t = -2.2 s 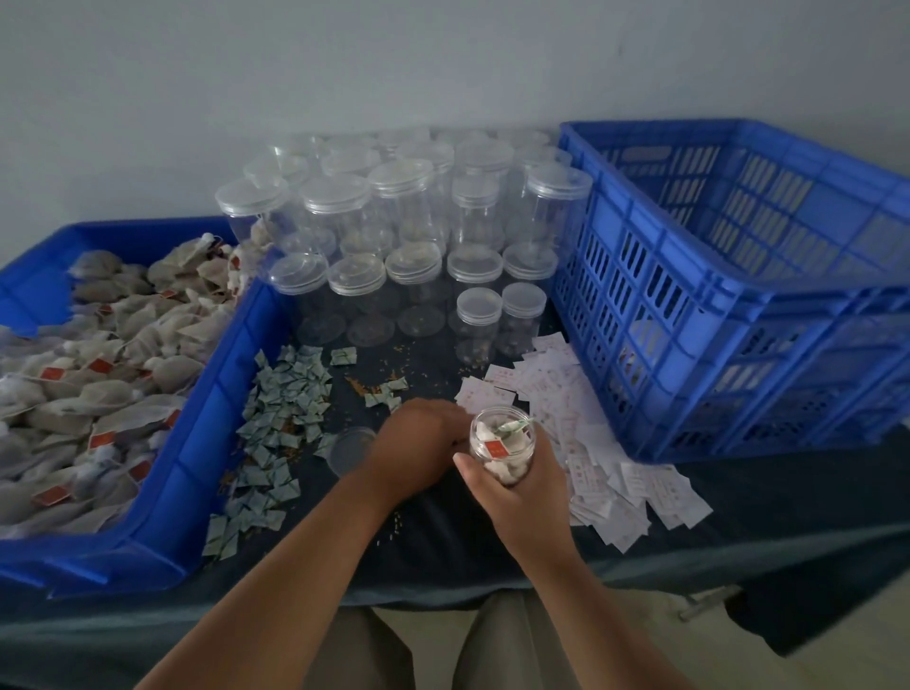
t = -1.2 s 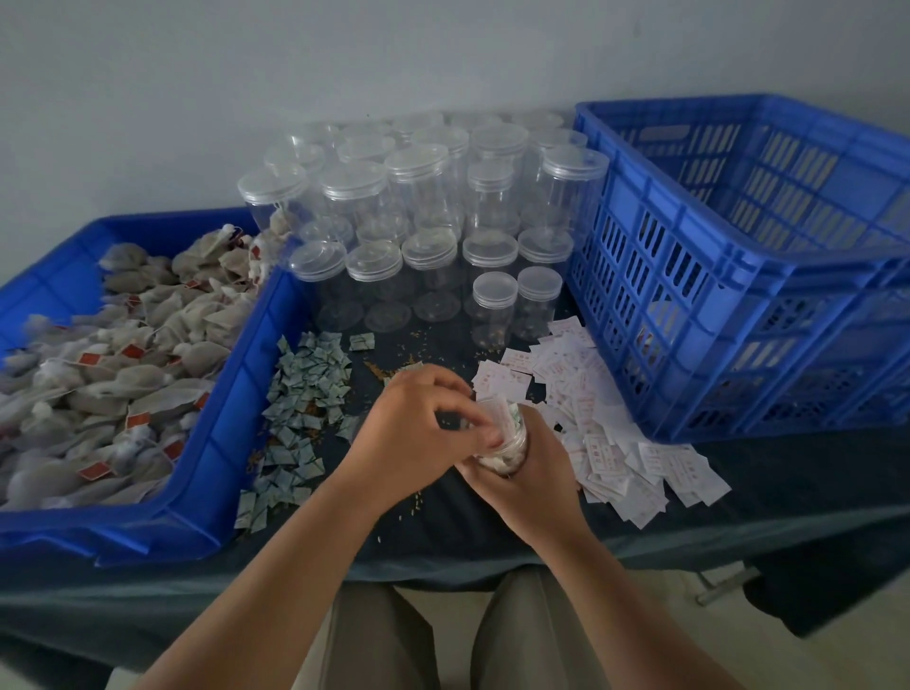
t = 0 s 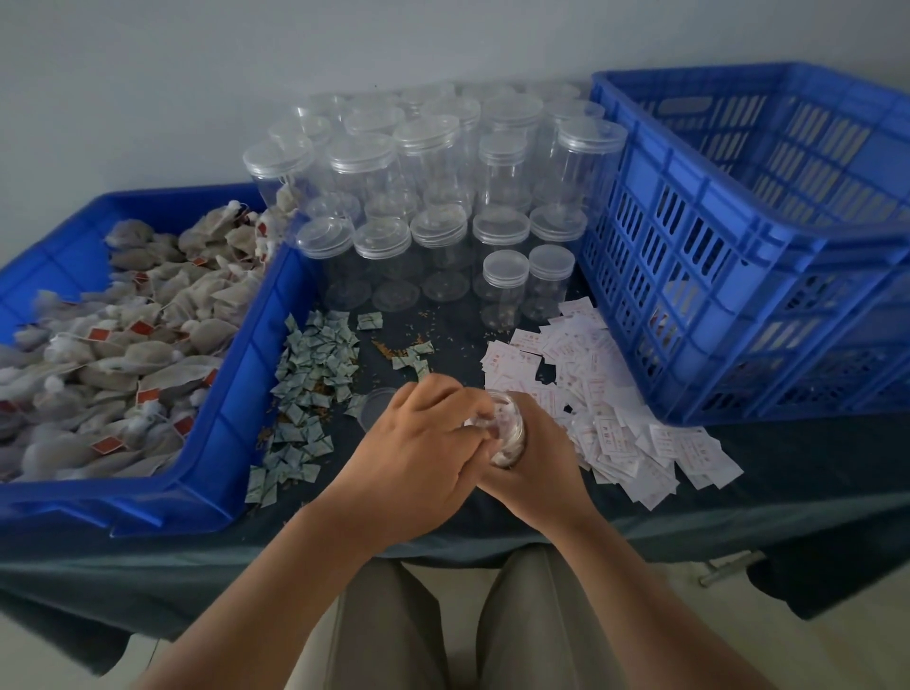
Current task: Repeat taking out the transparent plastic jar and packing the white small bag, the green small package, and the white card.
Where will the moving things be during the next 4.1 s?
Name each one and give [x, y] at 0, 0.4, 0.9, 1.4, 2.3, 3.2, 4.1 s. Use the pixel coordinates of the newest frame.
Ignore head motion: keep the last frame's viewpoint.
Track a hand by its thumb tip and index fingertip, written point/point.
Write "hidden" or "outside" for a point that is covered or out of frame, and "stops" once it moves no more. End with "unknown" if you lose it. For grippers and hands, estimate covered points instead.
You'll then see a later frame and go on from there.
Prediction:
small clear plastic jar: [500, 431] [496, 433] [502, 423] [496, 424] [512, 443] [501, 426] [523, 426]
round translucent jar lid: [377, 408] [390, 408] [405, 408] [421, 407] [509, 435] [501, 412] [521, 368]
left hand: [490, 436]/[479, 442] [478, 415]/[488, 422] [421, 351]/[437, 357] [411, 385]/[401, 395] [553, 451]/[556, 381] [555, 451]/[508, 358] [555, 395]/[533, 311]
right hand: [463, 450]/[480, 413] [459, 455]/[476, 415] [469, 440]/[493, 406] [460, 442]/[489, 405] [484, 452]/[492, 431] [471, 461]/[478, 403] [488, 425]/[482, 383]

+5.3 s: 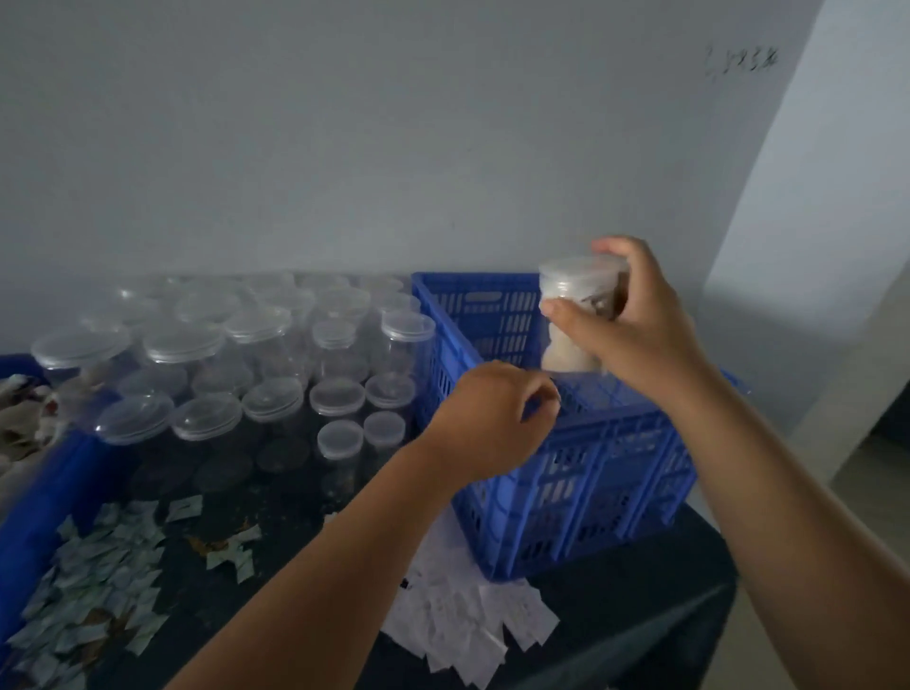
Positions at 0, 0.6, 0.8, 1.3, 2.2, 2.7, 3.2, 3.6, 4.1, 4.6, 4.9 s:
small clear plastic jar: [340, 467] [340, 467] [340, 467] [340, 467] [333, 467] [263, 574] [269, 598] [253, 599] [249, 588] [264, 576] [264, 578]
round translucent jar lid: [340, 438] [340, 438] [340, 438] [340, 438] [327, 441] [254, 542] [250, 580] [230, 553] [201, 579] [170, 606] [138, 614]
left hand: [545, 395]/[539, 419] [548, 402]/[518, 432] [547, 402]/[520, 434] [543, 399]/[518, 431] [262, 553]/[260, 564] [219, 533]/[241, 529] [295, 606]/[284, 544] [232, 539]/[209, 562] [206, 523]/[204, 528] [172, 586]/[170, 567] [41, 520]/[67, 534]
right hand: [547, 306]/[574, 262] [570, 419]/[577, 407] [557, 413]/[564, 400] [521, 393]/[520, 394] [319, 470]/[335, 419] [223, 583]/[299, 484] [222, 621]/[244, 557] [219, 630]/[255, 562] [223, 621]/[273, 550] [219, 616]/[264, 565] [212, 622]/[267, 561]

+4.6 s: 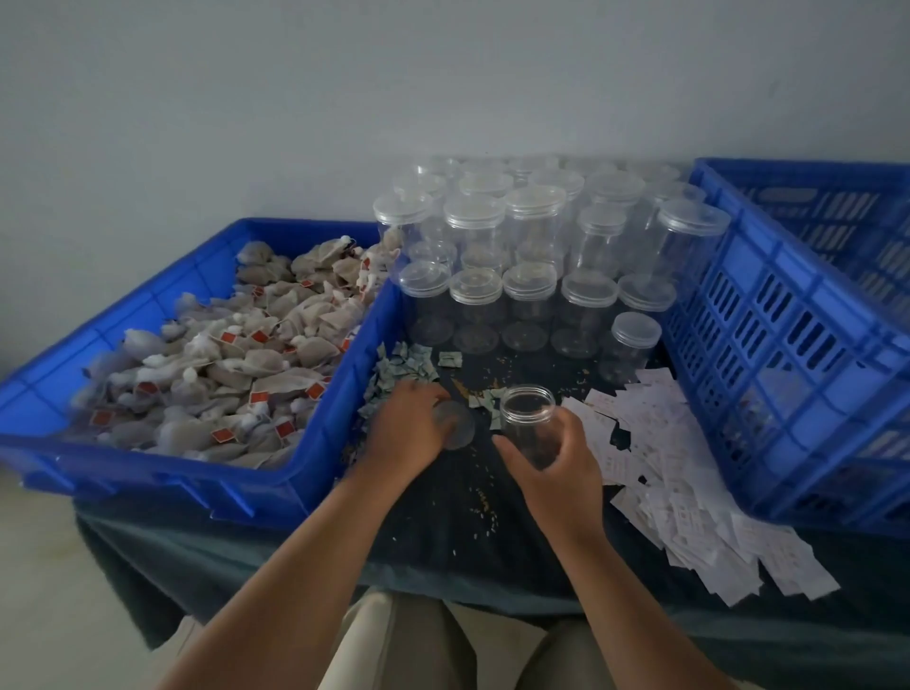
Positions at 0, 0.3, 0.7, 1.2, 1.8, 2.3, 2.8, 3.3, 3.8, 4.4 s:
small clear plastic jar: [530, 425] [527, 427] [527, 429] [516, 431] [525, 432] [520, 450] [522, 447] [514, 446] stops
round translucent jar lid: [454, 424] [432, 421] stops
bunch of white tea bags: hidden hidden hidden [377, 290] [517, 328] [520, 406] [527, 398] [511, 429] [510, 438] [508, 437]
left hand: [452, 411]/[449, 397] [388, 333]/[400, 348] [293, 375]/[280, 368] [380, 285]/[380, 293] [519, 312]/[512, 321] [521, 403]/[516, 391] [532, 384]/[512, 383] [537, 413]/[505, 400] [522, 392]/[494, 423] [306, 381]/[313, 382]
right hand: [496, 442]/[536, 415] [494, 444]/[534, 414] [495, 447]/[532, 420] [484, 450]/[516, 415] [495, 447]/[527, 415] [484, 450]/[519, 424] [490, 450]/[529, 434] [480, 459]/[517, 425] [478, 460]/[518, 424] [477, 466]/[519, 423]

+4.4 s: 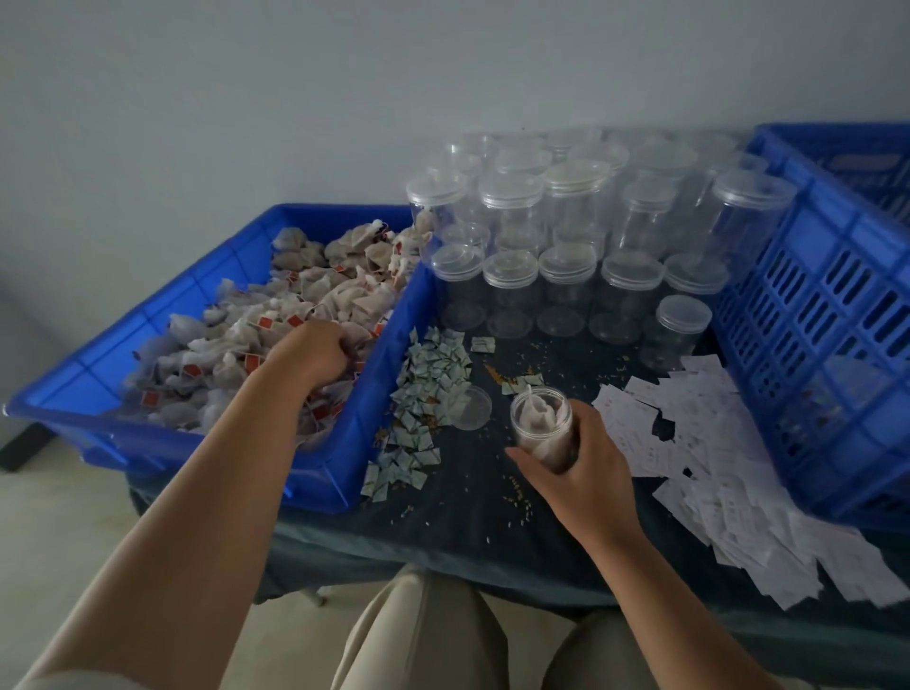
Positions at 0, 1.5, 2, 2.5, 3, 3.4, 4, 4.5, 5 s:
small clear plastic jar: [545, 428] [551, 429] [557, 430] [540, 436] [565, 420] [559, 430] [624, 433] [695, 451] [696, 451]
bunch of white tea bags: [543, 424] [552, 442] hidden hidden hidden hidden hidden hidden hidden
white tea bag with red tag: [348, 341] [544, 410] [559, 421] [537, 422] [560, 408] [557, 417] [621, 418] [694, 435] [697, 435]
small green packet: [512, 387] [512, 387] [512, 387] [512, 387] [526, 375] [536, 406] [611, 428] [679, 448] [678, 447]
left hand: [339, 365]/[346, 367] [547, 400]/[540, 389] [585, 459]/[542, 454] [504, 352]/[515, 386] [522, 376]/[515, 371] [557, 425]/[560, 414] [605, 404]/[598, 385] [620, 453]/[617, 449] [629, 450]/[634, 455]
right hand: [512, 453]/[555, 410] [518, 443]/[556, 410] [535, 441]/[556, 414] [510, 453]/[547, 414] [533, 430]/[571, 401] [522, 440]/[559, 408] [588, 447]/[631, 406] [654, 454]/[702, 431] [656, 454]/[708, 431]

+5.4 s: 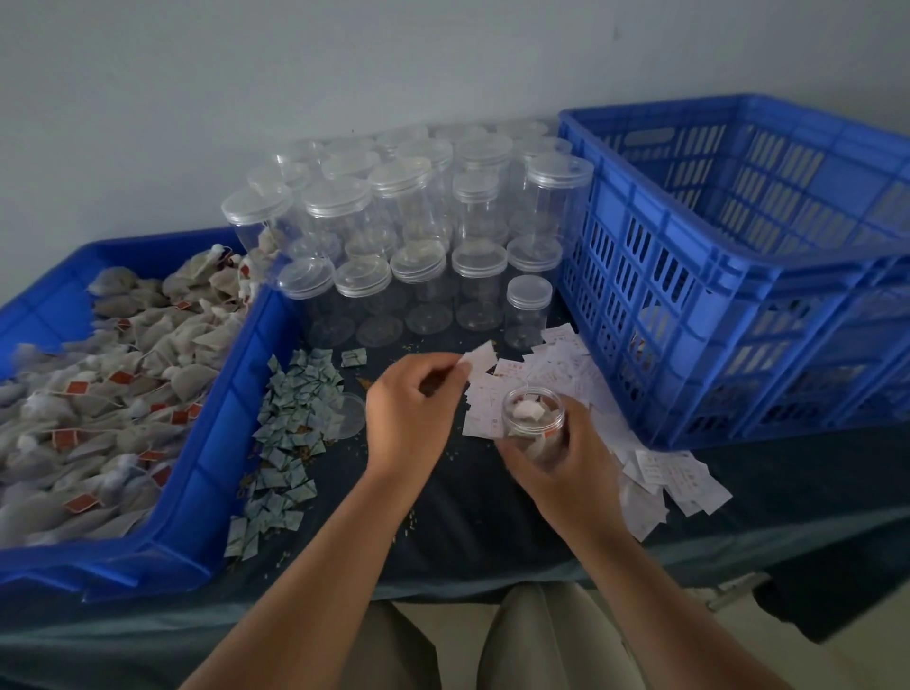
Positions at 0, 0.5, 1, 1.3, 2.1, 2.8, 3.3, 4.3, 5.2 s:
small clear plastic jar: [535, 425] [529, 427] [537, 430] [527, 429] [520, 435] [517, 456] [509, 474] [532, 461] [510, 444]
round translucent jar lid: [343, 415] [343, 415] [343, 415] [330, 411] [385, 391] [494, 423] [496, 436] [527, 437] [504, 390]
small white printed card: [479, 359] [447, 399] [527, 410] [526, 413] [517, 417] hidden hidden hidden hidden
left hand: [463, 364]/[463, 363] [447, 384]/[440, 398] [524, 423]/[537, 414] [413, 392]/[394, 377] [413, 416]/[372, 361] [535, 413]/[502, 380] [533, 445]/[534, 428] [555, 449]/[546, 434] [551, 378]/[544, 331]
right hand: [500, 443]/[539, 405] [495, 449]/[534, 410] [499, 446]/[533, 410] [495, 453]/[536, 406] [485, 461]/[525, 404] [479, 475]/[503, 432] [480, 481]/[493, 441] [500, 484]/[503, 437] [474, 442]/[473, 401]

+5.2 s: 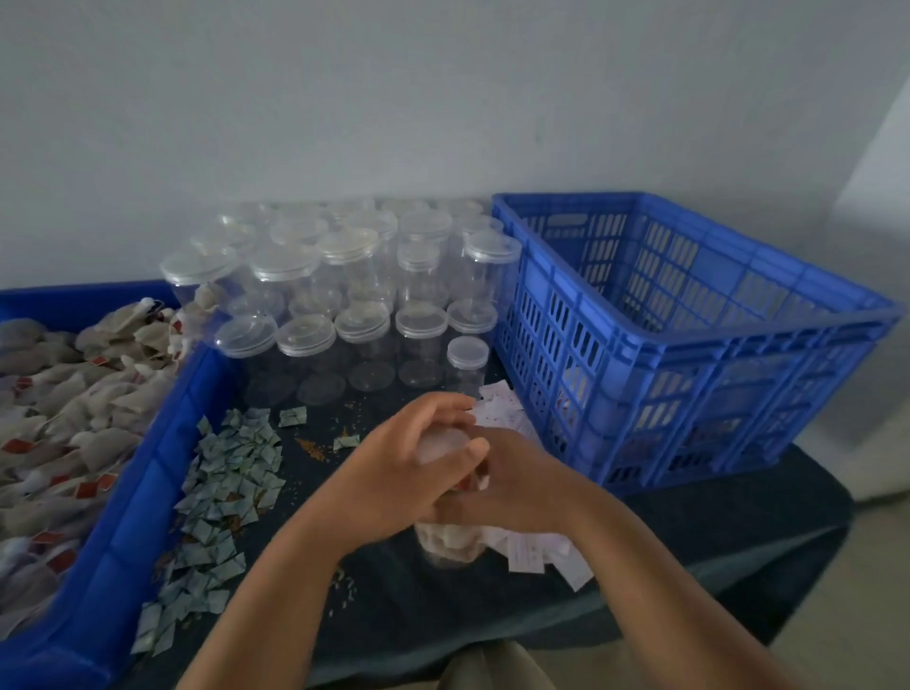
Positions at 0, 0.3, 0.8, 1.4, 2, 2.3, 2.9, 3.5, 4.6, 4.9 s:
small clear plastic jar: [449, 505] [502, 346] [676, 275] hidden hidden hidden hidden hidden hidden hidden
round translucent jar lid: [445, 448] [518, 303] [675, 256] hidden hidden hidden hidden hidden hidden hidden
small clear plastic jar with lid: [466, 370] [466, 370] [466, 370] [466, 370] [466, 370] [466, 370] [466, 370] [454, 373] [381, 460] [390, 474]
left hand: [486, 442]/[479, 397] [443, 268]/[445, 254] [707, 306]/[679, 325] [685, 311]/[653, 340] [681, 310]/[650, 339] [686, 300]/[679, 331] [380, 437]/[347, 480] [318, 433]/[338, 454] [380, 427]/[392, 450] [394, 481]/[404, 443]
right hand: [416, 505]/[415, 464] [480, 353]/[497, 318] [659, 290]/[692, 278] [740, 346]/[756, 340] [717, 345]/[724, 337] [616, 232]/[613, 246] [449, 364]/[472, 338] [409, 378]/[455, 364] unknown

